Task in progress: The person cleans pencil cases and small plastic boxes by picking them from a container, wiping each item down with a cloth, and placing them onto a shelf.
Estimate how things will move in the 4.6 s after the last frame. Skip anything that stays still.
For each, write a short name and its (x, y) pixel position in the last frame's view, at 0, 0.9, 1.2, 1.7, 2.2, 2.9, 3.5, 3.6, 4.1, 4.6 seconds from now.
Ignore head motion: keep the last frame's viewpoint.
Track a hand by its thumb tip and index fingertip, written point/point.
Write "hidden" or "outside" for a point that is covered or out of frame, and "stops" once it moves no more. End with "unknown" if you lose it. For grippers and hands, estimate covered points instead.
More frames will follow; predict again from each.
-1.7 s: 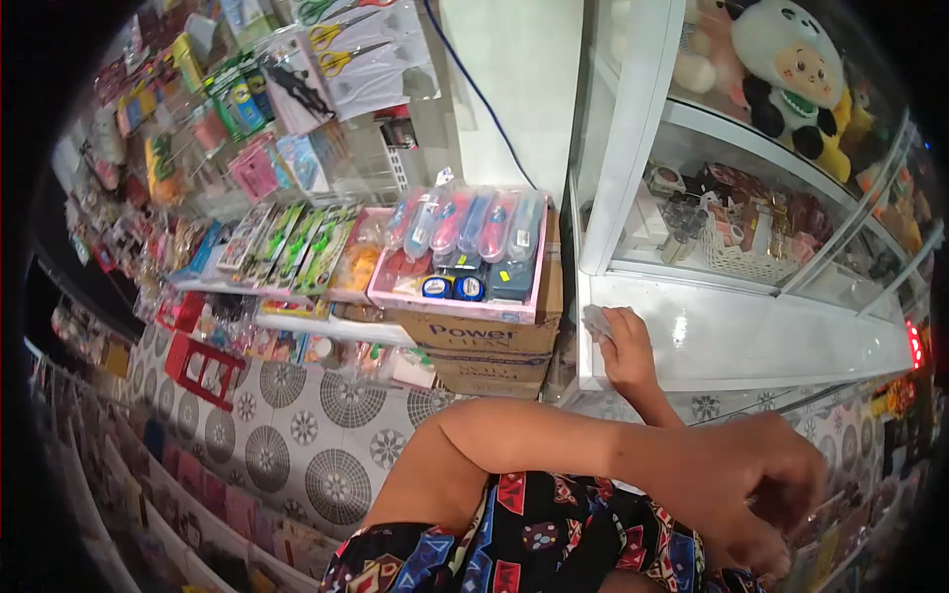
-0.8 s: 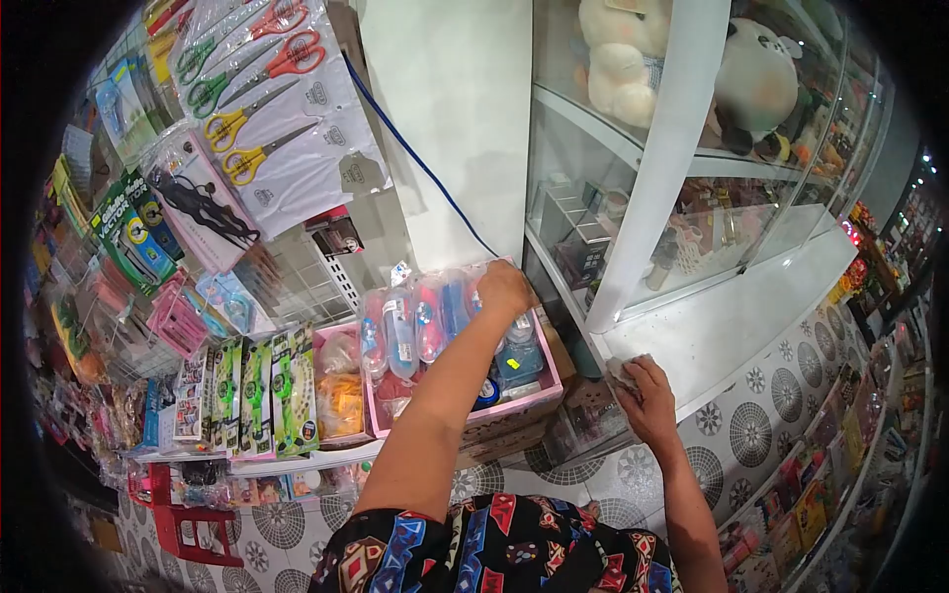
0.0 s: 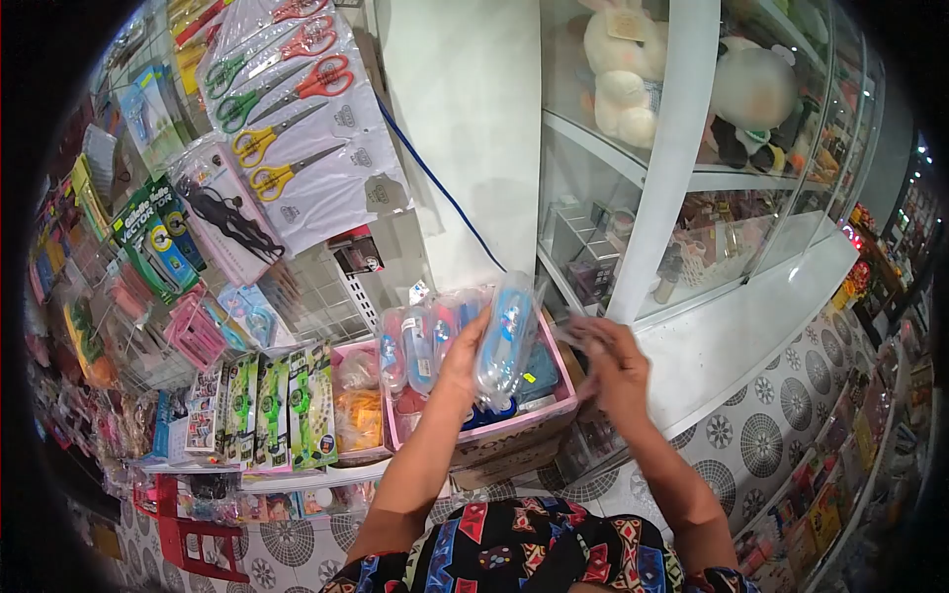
small grey-pink cloth: (578, 335) (490, 337) (499, 405) (505, 411) (515, 362) (479, 410) (606, 368) (625, 361) (701, 328) (681, 359)
wrapped light blue pencil case: (506, 341) (476, 362) (446, 362) (461, 357) (446, 366) (447, 386) (642, 351) (651, 355) (669, 357) (669, 357)
wrapped pink pencil case: (473, 308) (473, 308) (473, 308) (473, 308) (473, 308) (473, 308) (473, 308) (473, 308) (473, 308) (507, 335)
left hand: (486, 313)/(509, 304) (469, 343)/(469, 328) (409, 332)/(422, 327) (424, 339)/(431, 326) (452, 369)/(444, 345) (446, 381)/(432, 350) (562, 393)/(543, 344) (536, 372)/(515, 336) (519, 327)/(499, 302) (515, 321)/(487, 297)
right hand: (590, 346)/(584, 325) (478, 352)/(478, 314) (489, 403)/(486, 378) (478, 400)/(490, 352) (498, 370)/(497, 343) (471, 418)/(475, 378) (661, 389)/(664, 326) (673, 389)/(670, 334) (694, 339)/(705, 317) (683, 346)/(684, 327)

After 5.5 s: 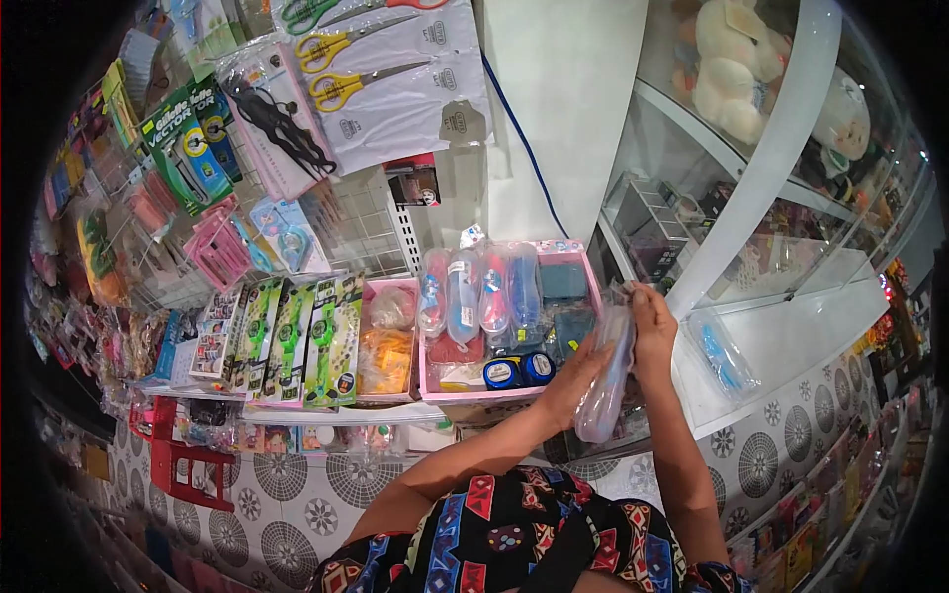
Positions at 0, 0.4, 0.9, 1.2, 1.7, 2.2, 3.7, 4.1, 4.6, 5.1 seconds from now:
small grey-pink cloth: (629, 294) (600, 411) (596, 399) (567, 372) (597, 381) (625, 390) (811, 375) (769, 381) (618, 355) (651, 290)
wrapped pink pencil case: (607, 371) (592, 332) (608, 329) (554, 327) (576, 376) (588, 342) (759, 352) stops
wrapped darker blue pencil case: (523, 291) (523, 291) (523, 291) (523, 291) (523, 291) (523, 291) (532, 290) (624, 315) (624, 366) (657, 369)
left hand: (606, 344)/(613, 326) (582, 306)/(586, 288) (609, 339)/(605, 309) (542, 314)/(563, 316) (565, 348)/(589, 351) (560, 313)/(587, 316) (536, 285)/(517, 262) (614, 308)/(605, 284) (595, 351)/(585, 318) (641, 372)/(614, 328)
right hand: (631, 301)/(627, 287) (626, 353)/(612, 334) (605, 342)/(636, 305) (567, 390)/(574, 347) (596, 313)/(583, 305) (592, 405)/(621, 354) (831, 346)/(823, 344) (783, 346)/(769, 327) (626, 378)/(622, 345) (661, 300)/(641, 286)

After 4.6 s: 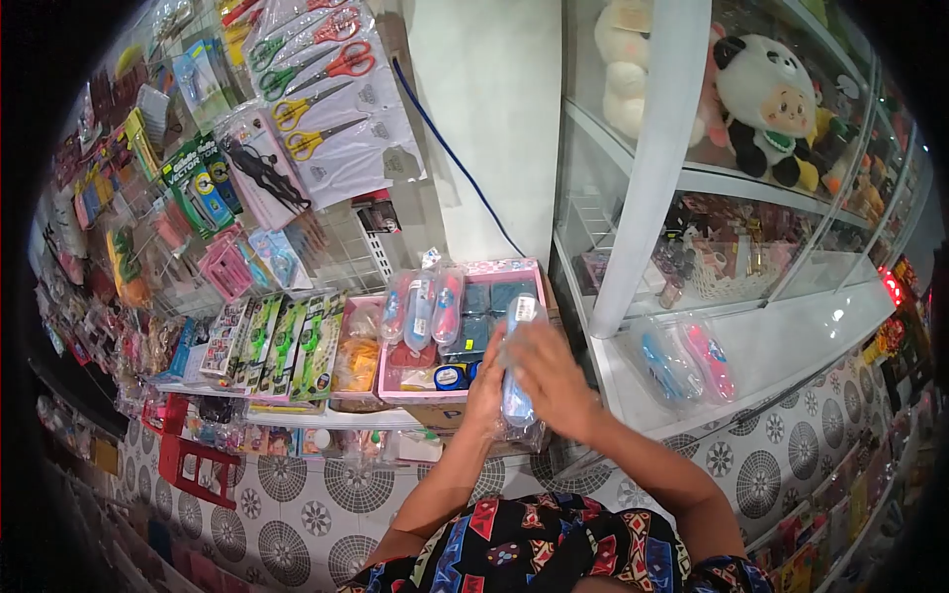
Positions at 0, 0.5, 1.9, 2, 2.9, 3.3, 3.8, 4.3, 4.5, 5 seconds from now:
small grey-pink cloth: (512, 353) (556, 296) (557, 361) (552, 393) (734, 349) (773, 335) (762, 371) (590, 332) (524, 297) (507, 376)
wrapped darker blue pencil case: (519, 363) (538, 365) (540, 356) (533, 356) (742, 344) stops
wrapped pink pencil case: (446, 307) (446, 307) (446, 307) (446, 307) (446, 307) (446, 307) (455, 289) (509, 342) (516, 368) (520, 370)
left hand: (500, 352)/(501, 324) (537, 370)/(526, 333) (516, 365)/(525, 346) (509, 355)/(518, 338) (580, 383)/(572, 351) (474, 319)/(450, 296) (464, 307)/(443, 287) (488, 312)/(521, 321) (491, 328)/(523, 331) (484, 337)/(512, 335)
right hand: (521, 375)/(516, 344) (563, 305)/(550, 293) (547, 403)/(550, 356) (552, 427)/(555, 383) (757, 381)/(757, 339) (769, 332)/(775, 321) (762, 350)/(770, 328) (587, 297)/(583, 293) (515, 306)/(527, 278) (516, 382)/(511, 347)

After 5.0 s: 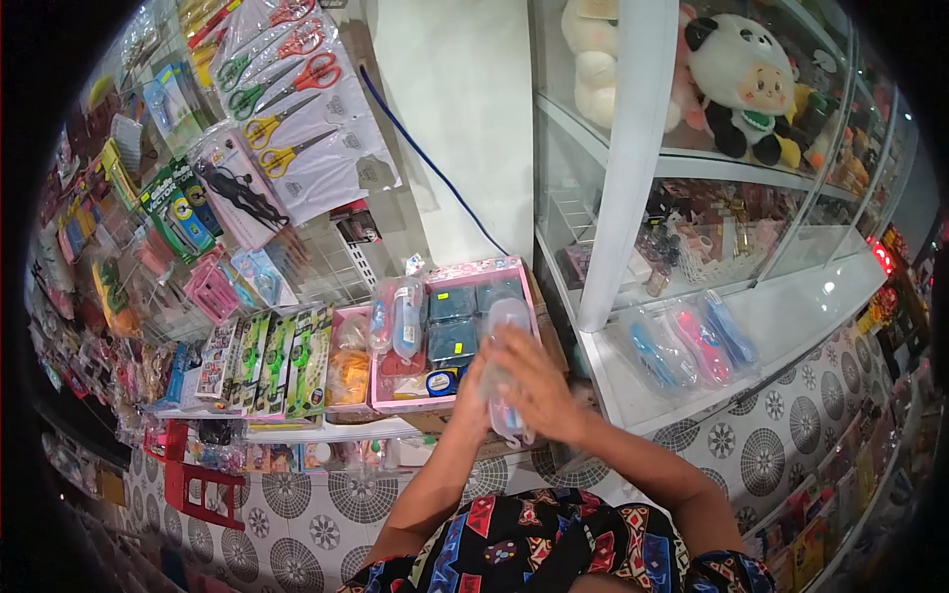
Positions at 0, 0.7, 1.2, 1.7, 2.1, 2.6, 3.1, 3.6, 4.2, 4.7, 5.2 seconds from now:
small grey-pink cloth: (495, 380) (549, 398) (554, 424) (545, 426) (484, 344) (559, 432) (581, 412) (617, 464) (709, 456) (746, 395) (767, 373)
wrapped pink pencil case: (510, 371) (505, 362) (521, 364) (475, 365) (513, 395) (496, 362) (538, 368) (564, 377) (671, 363) (696, 329) (691, 337)
left hand: (471, 341)/(499, 336) (487, 335)/(501, 329) (490, 346)/(506, 343) (469, 354)/(490, 349) (476, 367)/(512, 361) (476, 342)/(493, 339) (535, 365)/(540, 357) (573, 396)/(554, 366) (669, 431)/(648, 372) (617, 455)/(609, 406) (479, 364)/(455, 333)
right hand: (505, 385)/(497, 351) (554, 368)/(542, 355) (535, 373)/(533, 344) (529, 410)/(524, 376) (484, 353)/(482, 335) (556, 438)/(551, 413) (558, 430)/(571, 386) (575, 439)/(578, 405) (682, 425)/(697, 380) (709, 371)/(719, 333) (742, 330)/(757, 310)

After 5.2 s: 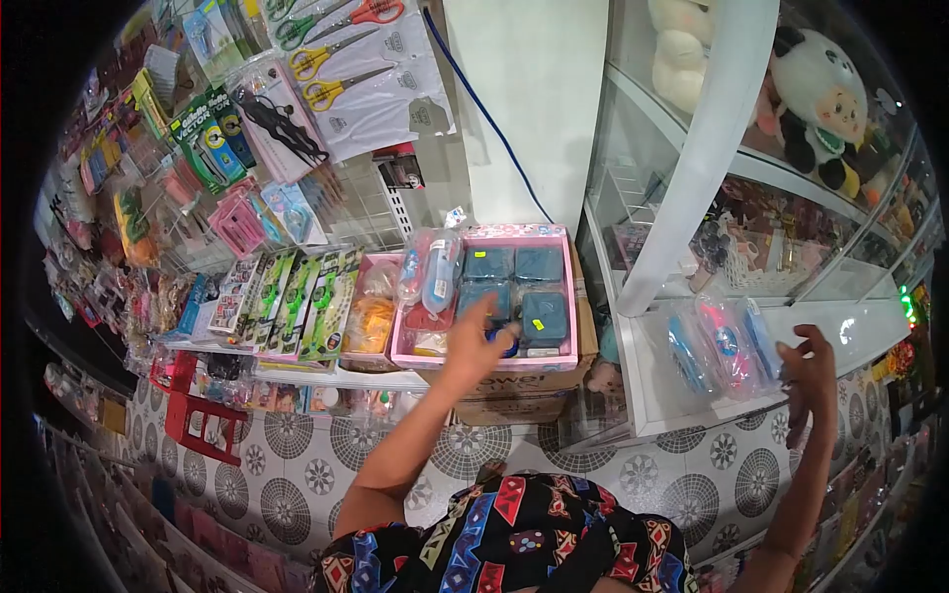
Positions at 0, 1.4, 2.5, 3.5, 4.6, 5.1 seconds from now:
small grey-pink cloth: (795, 397) (705, 461) (655, 457) (386, 342) (344, 403) (375, 329)
blue pencil case in tagged wrapper: (440, 271) (456, 262) (491, 387) (401, 406) (347, 360) (358, 375)
left hand: (512, 331)/(491, 294) (464, 257)/(436, 234) (469, 359)/(510, 353) (376, 368)/(414, 377) (317, 340)/(359, 346) (327, 343)/(372, 353)
right hand: (780, 348)/(797, 331) (704, 421)/(707, 411) (663, 406)/(657, 420) (375, 346)/(383, 324) (340, 447)/(322, 436) (367, 328)/(372, 308)

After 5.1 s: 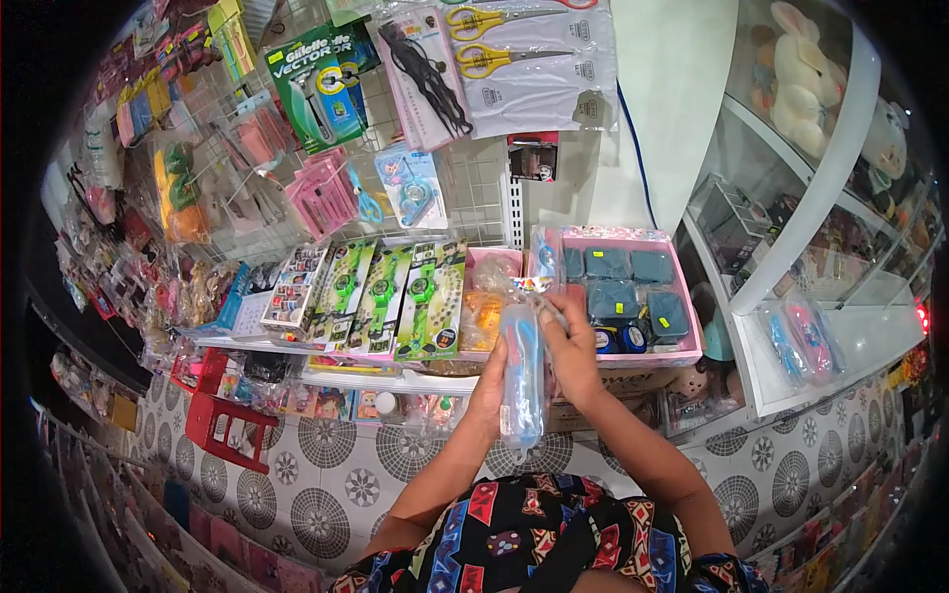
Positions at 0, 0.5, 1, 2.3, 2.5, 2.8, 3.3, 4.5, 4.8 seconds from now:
small grey-pink cloth: (555, 319) (550, 405) (560, 389) (564, 401) (563, 403) (546, 414) (558, 411) (562, 398) (562, 402)
blue pencil case in tagged wrapper: (523, 372) (486, 337) (517, 334) (505, 325) (516, 327) (524, 336) (530, 327) (513, 328) (513, 330)
left hand: (492, 335)/(540, 346) (453, 299)/(492, 305) (502, 306)/(516, 302) (520, 320)/(480, 290) (539, 328)/(483, 295) (544, 337)/(494, 303) (542, 335)/(499, 305) (499, 314)/(511, 306) (502, 320)/(513, 311)
right hand: (546, 318)/(550, 297) (544, 410)/(543, 379) (535, 408)/(558, 348) (573, 411)/(572, 396) (558, 401)/(569, 370) (534, 408)/(547, 361) (555, 391)/(551, 366) (560, 388)/(571, 343) (561, 385)/(564, 359)

